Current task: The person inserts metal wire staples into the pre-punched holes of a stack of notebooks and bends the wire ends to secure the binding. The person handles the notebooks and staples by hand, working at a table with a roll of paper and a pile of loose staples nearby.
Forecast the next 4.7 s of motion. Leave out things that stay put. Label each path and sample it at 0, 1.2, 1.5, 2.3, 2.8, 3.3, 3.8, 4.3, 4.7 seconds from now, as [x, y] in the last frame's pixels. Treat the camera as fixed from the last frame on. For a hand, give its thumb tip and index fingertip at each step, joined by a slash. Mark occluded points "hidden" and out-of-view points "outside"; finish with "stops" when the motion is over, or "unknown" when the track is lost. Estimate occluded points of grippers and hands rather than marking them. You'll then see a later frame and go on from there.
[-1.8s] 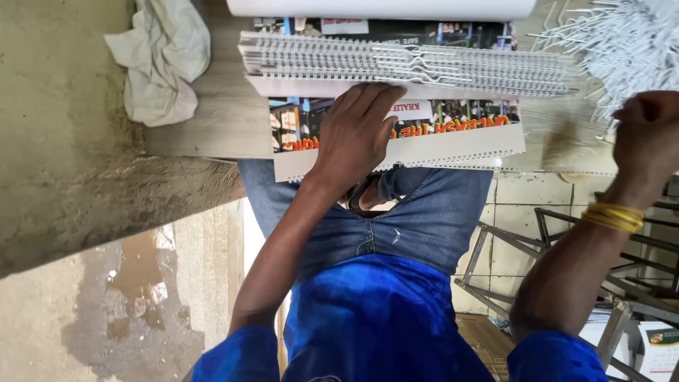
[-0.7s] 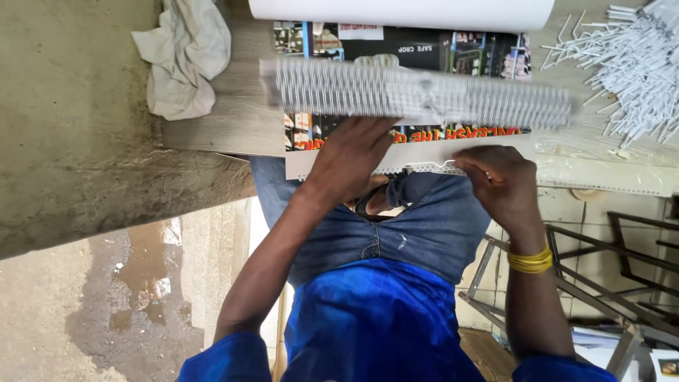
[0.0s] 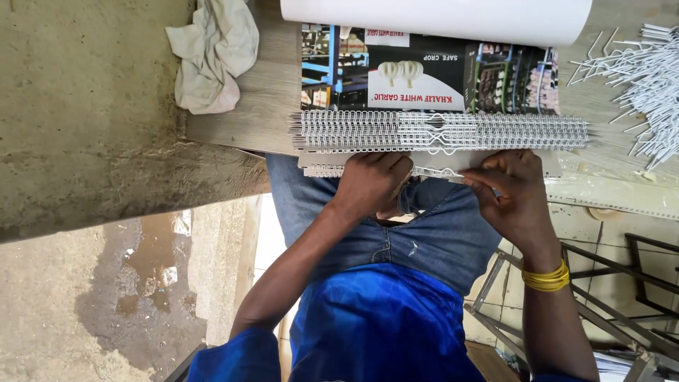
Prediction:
white wire hanger staple: [446, 171] [450, 171] [450, 171] [451, 173] [439, 172] [424, 169] [420, 168] [429, 168] [441, 169]
left hand: [395, 173]/[396, 174] [408, 166]/[405, 163] [410, 166]/[405, 163] [412, 167]/[405, 164] [410, 164]/[401, 168] [391, 163]/[394, 166] [393, 164]/[392, 171] [408, 162]/[413, 157] [419, 169]/[433, 165]
right hand: [467, 179]/[464, 174] [471, 175]/[464, 174] [469, 176]/[464, 171] [470, 178]/[465, 174] [455, 176]/[451, 173] [440, 175]/[437, 173] [433, 171]/[432, 173] [438, 166]/[439, 162] [441, 164]/[443, 167]

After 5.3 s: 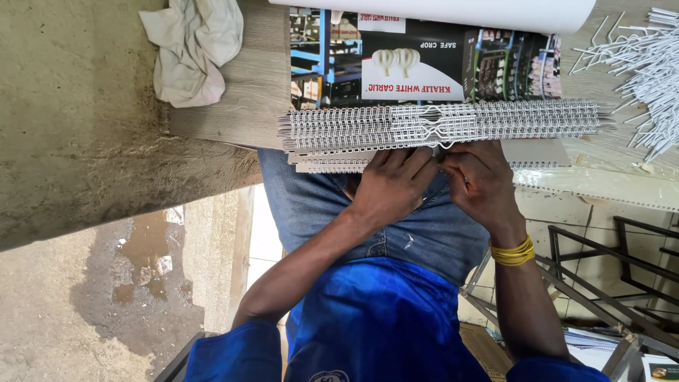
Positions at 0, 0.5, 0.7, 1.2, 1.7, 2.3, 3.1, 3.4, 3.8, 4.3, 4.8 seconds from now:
stack of wire-bound calendars: [429, 108] [428, 109] [428, 109] [429, 110] [439, 96] [436, 80] [430, 111] [430, 108] [431, 113] stops
white wire hanger staple: hidden hidden hidden hidden hidden hidden hidden hidden [447, 157] [441, 167] [440, 170]
left hand: [415, 168]/[432, 161] [427, 158]/[431, 162] [421, 163]/[423, 166] [431, 166]/[429, 167] [410, 134]/[395, 148] [404, 104]/[399, 103] [395, 174]/[379, 159] [398, 172]/[399, 161] [389, 164]/[400, 164] [396, 165]/[399, 169] [396, 167]/[397, 168]
right hand: [443, 159]/[445, 167] [445, 158]/[448, 158] [447, 164]/[452, 160] [457, 155]/[456, 162] [508, 137]/[507, 146] [664, 147]/[656, 151] [463, 158]/[460, 158] [471, 153]/[474, 155] [480, 165]/[473, 162] [456, 174]/[455, 172] [455, 175]/[455, 175]

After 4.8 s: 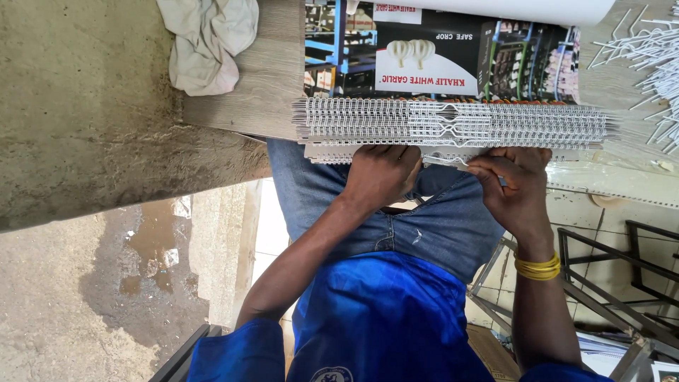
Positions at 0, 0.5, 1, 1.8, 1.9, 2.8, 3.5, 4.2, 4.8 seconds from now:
white wire hanger staple: [454, 160] [438, 157] [438, 158] [449, 158] [450, 159] [455, 159] [456, 154] [457, 150] [451, 150]
left hand: [409, 156]/[411, 158] [396, 157]/[397, 157] [398, 158]/[396, 162] [444, 157]/[448, 155] [438, 155]/[444, 155] [428, 157]/[436, 160] [441, 152]/[441, 154] [440, 151]/[444, 150] [467, 186]/[467, 186]
right hand: [470, 165]/[469, 165] [451, 165]/[449, 165] [449, 165]/[448, 166] [450, 155]/[451, 154] [453, 154]/[449, 153] [459, 158]/[461, 155] [468, 145]/[464, 154] stops

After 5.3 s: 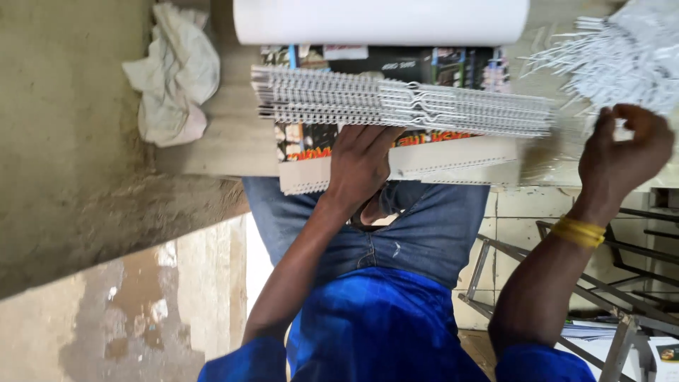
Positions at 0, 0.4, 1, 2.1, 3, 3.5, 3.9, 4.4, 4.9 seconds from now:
stack of wire-bound calendars: [401, 100] [399, 101] [396, 104] [393, 102] [394, 124] stops
white wire hanger staple: hidden hidden [585, 124] [403, 150] [410, 170] [413, 171] [404, 174] [397, 172] [384, 169]
left hand: [373, 142]/[404, 127] [378, 138]/[398, 129] [379, 143]/[397, 133] [396, 152]/[384, 154] [372, 175]/[373, 176] [370, 180]/[371, 182] [368, 182]/[370, 179] [363, 168]/[366, 175] [363, 167]/[365, 174]
right hand: [606, 109]/[614, 106] [608, 131]/[596, 129] [612, 123]/[602, 126] [415, 151]/[410, 143] [424, 171]/[423, 169] [426, 173]/[424, 172] [419, 175]/[413, 177] [409, 176]/[407, 175] [393, 172]/[391, 170]

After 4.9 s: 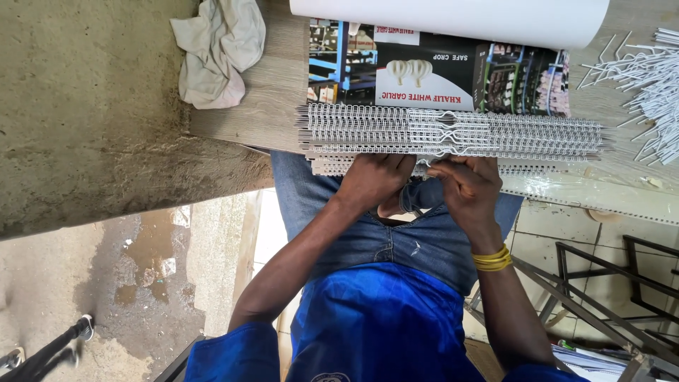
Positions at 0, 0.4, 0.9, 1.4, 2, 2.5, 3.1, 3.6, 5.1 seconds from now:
white wire hanger staple: [423, 163] [423, 161] [447, 166] [449, 163] [454, 159] [453, 158] [453, 158] [455, 161] [458, 160]
left hand: [400, 158]/[402, 165] [405, 160]/[405, 168] [434, 167]/[441, 165] [437, 159]/[441, 159] [438, 159]/[438, 161] [437, 164]/[439, 158] [435, 157]/[433, 159] [437, 158]/[430, 159] [446, 158]/[443, 156]
right hand: [433, 168]/[431, 166] [425, 164]/[431, 158] [444, 160]/[450, 162] [455, 155]/[455, 162] [464, 152]/[465, 160] [461, 147]/[465, 163] [460, 147]/[463, 163] [459, 159]/[471, 170] [459, 158]/[468, 158]

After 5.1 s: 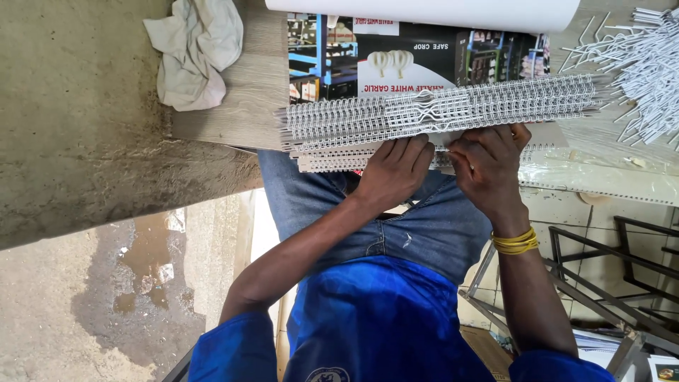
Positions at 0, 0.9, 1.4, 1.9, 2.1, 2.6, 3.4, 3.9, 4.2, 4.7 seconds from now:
stack of wire-bound calendars: [428, 102] [430, 83] [428, 81] [433, 76] [437, 77] [427, 104] stops
white wire hanger staple: hidden hidden hidden hidden [479, 149] [442, 144] [441, 143] [441, 148] [435, 151] [422, 153]
left hand: [429, 148]/[426, 146] [375, 120]/[402, 112] [390, 116]/[405, 110] [396, 112]/[407, 111] [421, 131]/[411, 106] [393, 170]/[395, 147] [394, 158]/[397, 149] [387, 146]/[392, 157] [398, 149]/[391, 156] [401, 140]/[401, 149]
right hand: [443, 147]/[451, 147] [494, 120]/[490, 129] outside/[671, 140] [653, 144]/[670, 152] [495, 161]/[497, 155] [471, 151]/[474, 153] [469, 149]/[466, 149] [481, 149]/[467, 152] [455, 156]/[453, 159] [438, 156]/[433, 160]

